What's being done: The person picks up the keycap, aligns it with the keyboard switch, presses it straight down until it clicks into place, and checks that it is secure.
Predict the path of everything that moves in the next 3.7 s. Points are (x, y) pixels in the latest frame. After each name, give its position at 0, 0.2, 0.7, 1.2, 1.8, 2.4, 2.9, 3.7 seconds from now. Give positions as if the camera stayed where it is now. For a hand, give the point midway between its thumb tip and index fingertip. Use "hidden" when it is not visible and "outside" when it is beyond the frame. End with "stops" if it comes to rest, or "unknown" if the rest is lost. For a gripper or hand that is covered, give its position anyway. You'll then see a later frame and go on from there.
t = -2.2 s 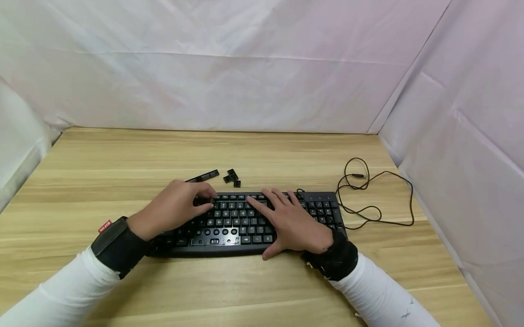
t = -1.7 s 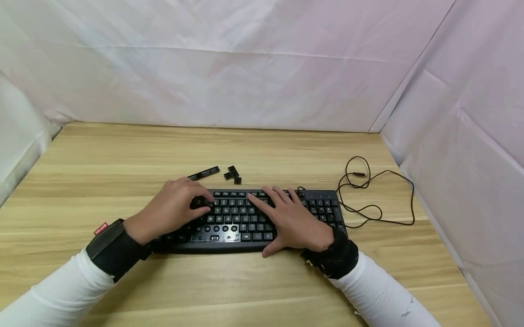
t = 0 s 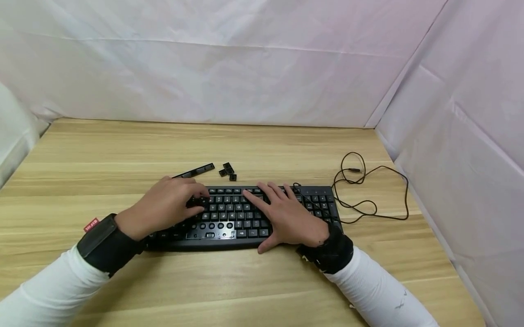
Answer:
small black keycap: (202, 203) (202, 201) (204, 203) (196, 210) (189, 208) (189, 210) hidden hidden
left hand: (204, 205) (204, 205) (205, 207) (198, 212) (190, 212) (189, 212) (197, 201) unknown

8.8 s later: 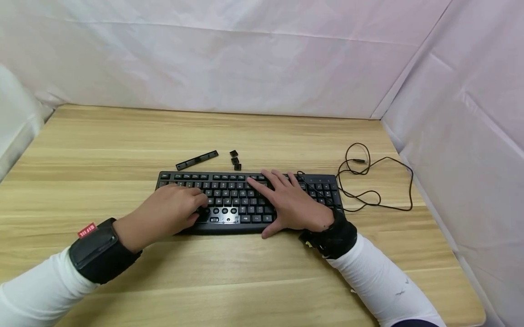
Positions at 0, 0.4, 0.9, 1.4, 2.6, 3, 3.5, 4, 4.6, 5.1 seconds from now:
small black keycap: (203, 212) (202, 211) (202, 210) (201, 211) (200, 212) (199, 213) (198, 212) (194, 206) (192, 196) (196, 201)
left hand: (197, 212) (196, 213) (197, 212) (197, 215) (197, 216) (197, 216) (197, 216) (190, 208) (189, 200) (192, 204)

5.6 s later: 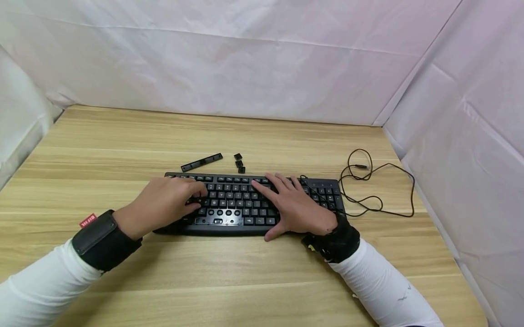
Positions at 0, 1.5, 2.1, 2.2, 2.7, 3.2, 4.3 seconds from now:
small black keycap: (201, 200) (223, 210) (222, 212) (222, 212) (223, 214) (221, 213) hidden
left hand: (200, 204) (223, 215) stops

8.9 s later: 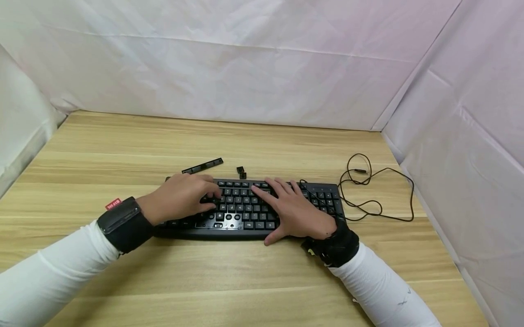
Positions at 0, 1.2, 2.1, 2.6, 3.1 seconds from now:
small black keycap: (215, 201) (212, 214) (215, 214) (214, 217) (211, 216)
left hand: (216, 206) (212, 218) (211, 219) (209, 222) unknown

